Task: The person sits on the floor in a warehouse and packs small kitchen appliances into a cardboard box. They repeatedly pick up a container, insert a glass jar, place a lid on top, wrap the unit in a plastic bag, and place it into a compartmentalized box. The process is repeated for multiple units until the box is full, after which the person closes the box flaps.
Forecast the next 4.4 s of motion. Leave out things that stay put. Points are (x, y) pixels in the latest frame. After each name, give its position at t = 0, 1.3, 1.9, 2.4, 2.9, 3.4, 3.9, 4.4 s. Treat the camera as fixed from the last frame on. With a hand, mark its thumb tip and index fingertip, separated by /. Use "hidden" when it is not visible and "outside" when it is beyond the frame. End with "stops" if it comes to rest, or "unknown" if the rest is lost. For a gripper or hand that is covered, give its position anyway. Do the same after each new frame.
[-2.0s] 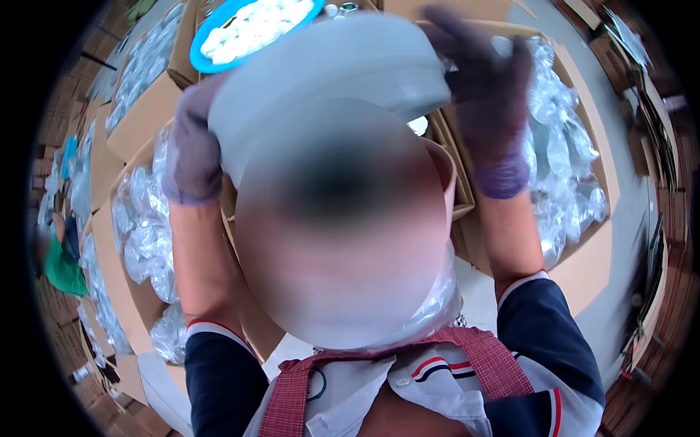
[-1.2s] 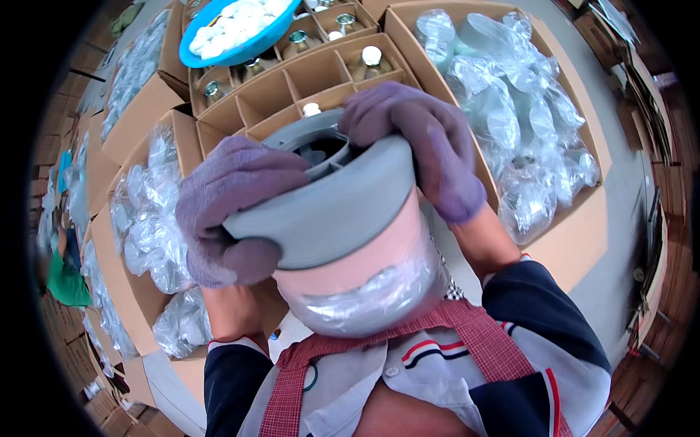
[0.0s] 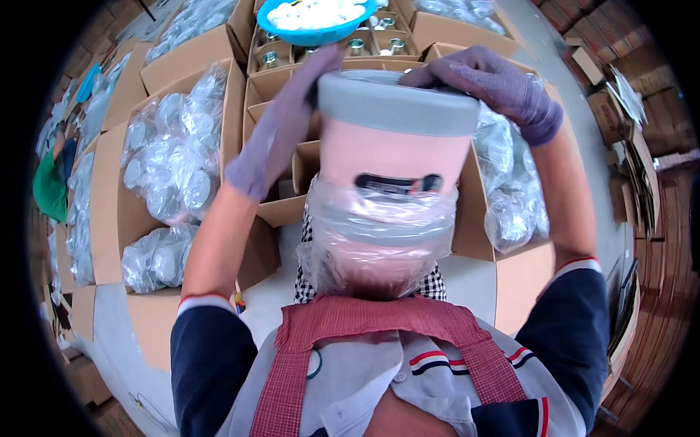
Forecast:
pink thermos shell: (388, 186) (543, 239) (577, 271) (575, 268) (532, 194) (547, 208) stops
gray thermos base cap: (396, 101) (484, 98) (559, 200) (558, 199) hidden hidden hidden hidden
mint green thermos shell: hidden hidden (477, 161) (462, 168) outside (194, 55) (393, 205) (413, 203)
gray thermos base cap: hidden hidden hidden hidden (464, 13) (359, 10) (406, 102) (430, 133)
clear plastic bag: (377, 240) (552, 272) (578, 284) (576, 282) (535, 216) (509, 209) hidden hidden
clear plastic bag: hidden hidden (461, 165) (459, 165) outside (203, 53) (388, 216) (404, 249)
left hand: (334, 112)/(343, 74) (476, 81)/(479, 84) (489, 162)/(488, 158) (458, 133)/(464, 129) outside (163, 129)/(164, 104) (342, 181)/(340, 148) (365, 130)/(373, 90)
right hand: (439, 73)/(411, 85) (520, 242)/(536, 227) (554, 308)/(563, 304) (550, 306)/(557, 301) (538, 229)/(539, 215) (530, 151)/(540, 137) (455, 85)/(434, 82) (470, 123)/(448, 124)

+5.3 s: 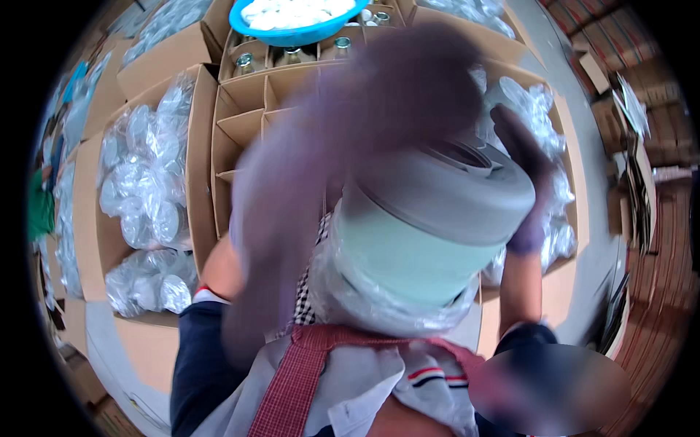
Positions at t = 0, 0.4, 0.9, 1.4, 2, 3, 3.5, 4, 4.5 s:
mint green thermos shell: (405, 257) (414, 236) (421, 226) (421, 226) (421, 226) (421, 226) (421, 226) (360, 271) (369, 245)
gray thermos base cap: (448, 186) (441, 145) (443, 118) (431, 124) (425, 113) (409, 118) (382, 115) (383, 179) (382, 150)
silvered glass liner: (350, 131) (350, 131) (350, 131) (359, 134) (400, 49) (355, 177) (355, 177) hidden hidden
left hand: (412, 113)/(441, 70) (343, 96)/(350, 87) (335, 119)/(339, 113) (364, 130)/(358, 110) (389, 59)/(415, 5) (357, 59)/(356, 41) (296, 78)/(341, 58) (341, 207)/(370, 141) (293, 121)/(334, 85)
right hand: (516, 152)/(496, 114) (567, 132)/(493, 87) (513, 140)/(490, 115) (494, 148)/(490, 131) (457, 115)/(448, 95) (400, 128)/(408, 104) (512, 83)/(433, 61) (511, 156)/(441, 138) (544, 142)/(467, 87)

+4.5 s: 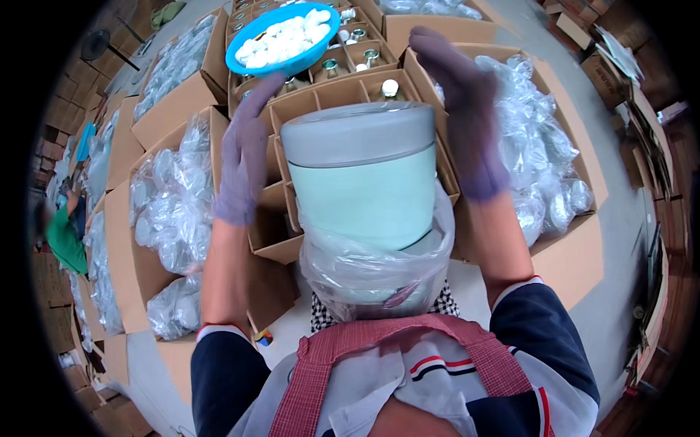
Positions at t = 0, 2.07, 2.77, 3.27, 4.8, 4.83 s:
mint green thermos shell: (366, 208) (124, 272) (157, 294) (157, 294) hidden hidden
pink thermos shell: hidden hidden (177, 260) (206, 225) (378, 238) (378, 237)
clear plastic bag: (372, 273) (134, 256) (182, 299) hidden hidden hidden
clear plastic bag: hidden hidden (174, 256) (204, 225) (327, 268) (327, 268)
left hand: (289, 122)/(314, 95) (97, 342)/(94, 329) (157, 245)/(145, 234) (210, 238)/(208, 237) (262, 137)/(301, 107) (269, 126)/(308, 95)
right hand: (463, 80)/(403, 67) (160, 283)/(160, 276) (208, 210)/(197, 188) (209, 217)/(196, 192) (405, 103)/(367, 134) (440, 91)/(393, 130)

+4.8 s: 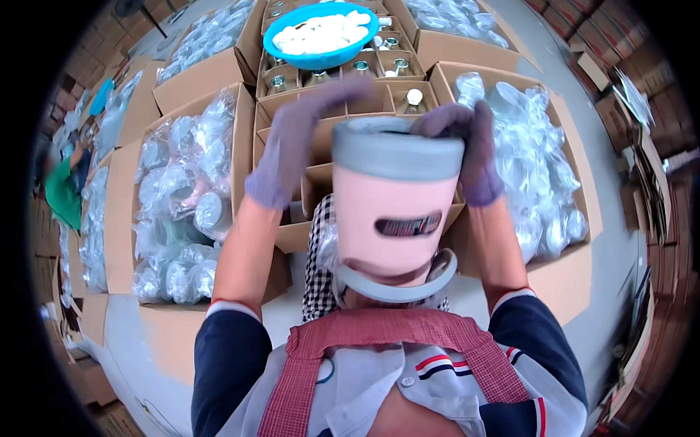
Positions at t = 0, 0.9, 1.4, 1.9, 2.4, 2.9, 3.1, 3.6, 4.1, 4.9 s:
pink thermos shell: (392, 224) (411, 205) (411, 205) (362, 231) (373, 190) (369, 202) (370, 203) (363, 228) (365, 231) (369, 207)
gray thermos base cap: (396, 147) (438, 81) (436, 120) (452, 140) (413, 120) (378, 115) (378, 119) (362, 148) (361, 153) (367, 131)
silvered glass liner: hidden hidden (366, 65) (361, 72) (373, 140) hidden hidden hidden hidden hidden
left hand: (331, 98)/(360, 83) (377, 139)/(379, 129) (356, 41)/(350, 8) outside (367, 77)/(373, 46) (313, 108)/(354, 89) (359, 125)/(363, 102) (316, 134)/(332, 136) (318, 126)/(337, 131) (321, 112)/(343, 97)
right hand: (470, 102)/(425, 128) (485, 88)/(459, 74) (462, 131)/(450, 124) (409, 143)/(406, 101) (409, 128)/(415, 105) (446, 59)/(388, 88) (441, 69)/(387, 99) (420, 122)/(392, 127) (411, 102)/(392, 122) (447, 62)/(383, 95)

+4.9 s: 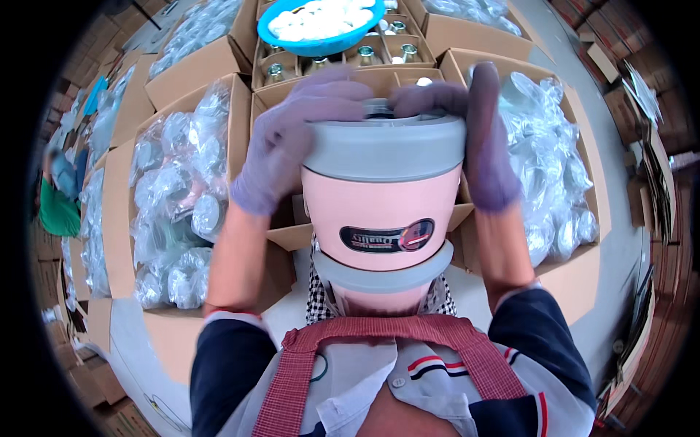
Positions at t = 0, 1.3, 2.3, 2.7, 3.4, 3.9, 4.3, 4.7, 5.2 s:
pink thermos shell: (383, 224) (459, 227) (335, 293) (344, 338) (364, 389) (353, 348) (375, 379) (377, 394) (403, 361)
gray thermos base cap: (383, 140) (549, 115) (250, 204) (280, 232) (372, 308) (298, 282) (339, 322) (436, 341) (496, 284)
clear plastic bag: hidden (364, 245) (360, 302) (376, 308) (370, 310) (365, 301) (371, 295) (386, 344) (381, 357)
left hand: (327, 120)/(354, 97) (334, 306)/(321, 234) (194, 178)/(213, 136) (255, 230)/(267, 178) (358, 323)/(350, 259) (247, 273)/(235, 220) (289, 308)/(277, 257) (437, 371)/(449, 352) (288, 283)/(300, 270)
right hand: (485, 62)/(402, 93) (580, 149)/(561, 119) (412, 321)/(419, 300) (414, 341)/(416, 330) (453, 355)/(448, 346) (427, 349)/(424, 341) (436, 307)/(427, 300) (581, 275)/(557, 207) (544, 377)/(519, 319)

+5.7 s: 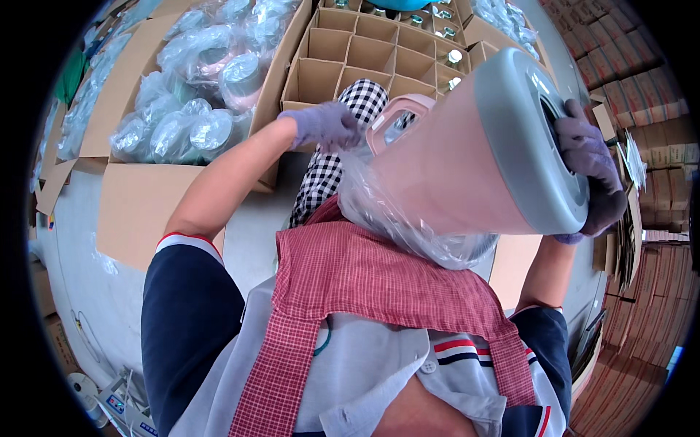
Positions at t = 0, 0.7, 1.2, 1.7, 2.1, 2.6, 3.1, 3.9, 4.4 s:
pink thermos shell: (443, 175) (426, 115) (392, 138) (154, 101) (201, 92) (195, 79) stops
gray thermos base cap: (536, 142) (479, 54) hidden hidden hidden hidden hidden hidden hidden
pink thermos shell: (242, 80) (242, 80) (242, 80) (242, 80) (242, 80) (260, 66) (229, 120) (398, 24) (469, 137)
clear plastic bag: (394, 213) (449, 68) (404, 126) (169, 92) (202, 96) (195, 79) stops
clear plastic bag: (242, 80) (242, 80) (242, 80) (242, 80) (242, 80) (234, 101) (230, 117) (394, 26) (422, 179)
left hand: (357, 141)/(356, 138) (423, 46)/(414, 10) (335, 115)/(351, 87) (136, 154)/(134, 137) (184, 114)/(182, 110) (263, 70)/(264, 56) (281, 96)/(278, 92) outside (355, 188)/(366, 168)
right hand: (626, 201)/(564, 157) (498, 82)/(504, 45) (479, 100)/(466, 96) (353, 75)/(346, 82) (374, 84)/(371, 86) (262, 46)/(248, 34) (280, 48)/(279, 31) (534, 157)/(561, 120) (559, 73)/(525, 70)

